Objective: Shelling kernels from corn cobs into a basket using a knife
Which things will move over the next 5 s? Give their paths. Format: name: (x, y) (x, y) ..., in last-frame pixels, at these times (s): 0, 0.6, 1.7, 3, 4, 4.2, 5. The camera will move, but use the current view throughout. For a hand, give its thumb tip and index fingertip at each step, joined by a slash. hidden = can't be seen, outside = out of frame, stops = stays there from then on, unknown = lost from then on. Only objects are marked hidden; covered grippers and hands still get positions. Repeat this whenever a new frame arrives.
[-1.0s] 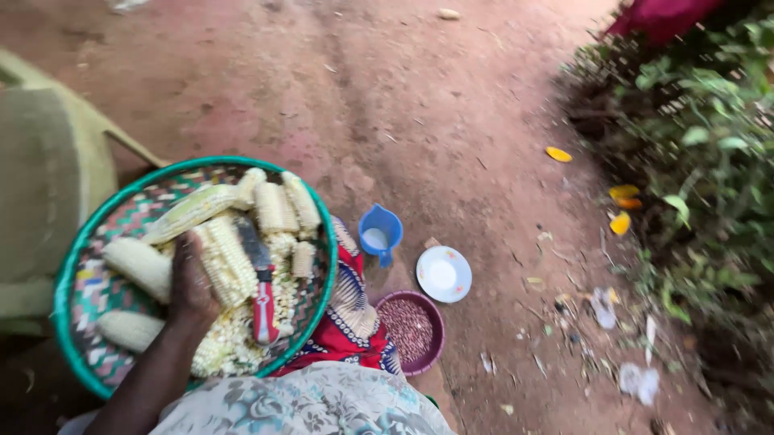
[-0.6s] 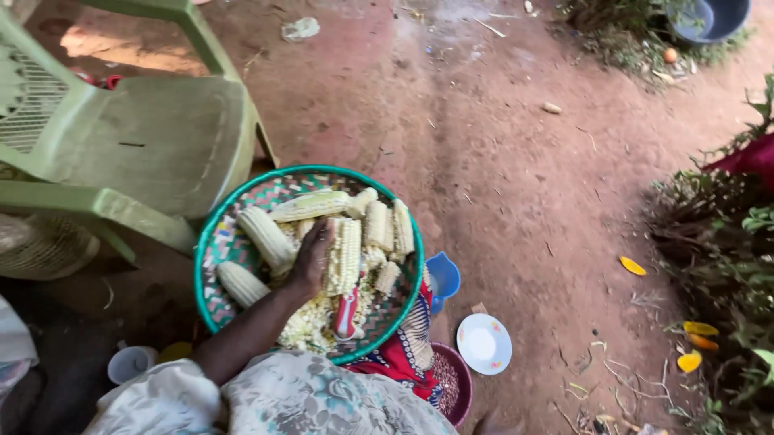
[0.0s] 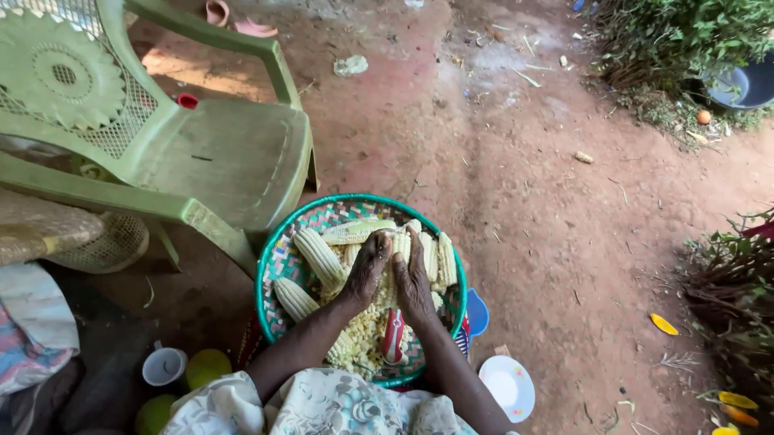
pale husked corn cob: (398, 247) (382, 243) (379, 255) (383, 242) stops
left hand: (386, 247)/(393, 230) (371, 234)/(368, 209) (360, 224)/(370, 218) (364, 219)/(363, 227) (366, 237)/(365, 235) (362, 249)/(353, 234) (369, 239)/(353, 228)
right hand: (397, 254)/(410, 227) (381, 241)/(394, 213) (386, 243)/(393, 215) (412, 239)/(391, 206) (408, 230)/(415, 220) stops

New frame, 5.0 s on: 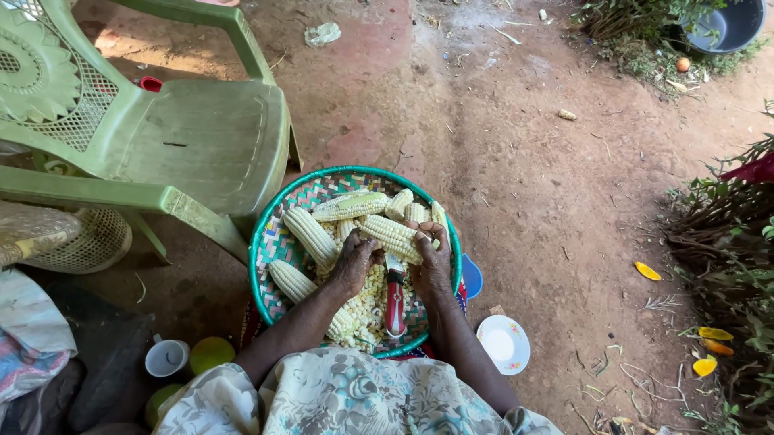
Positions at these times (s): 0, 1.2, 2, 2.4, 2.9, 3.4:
left hand: (379, 240)/(363, 230) (383, 239)/(372, 241) (386, 239)/(377, 241) stops

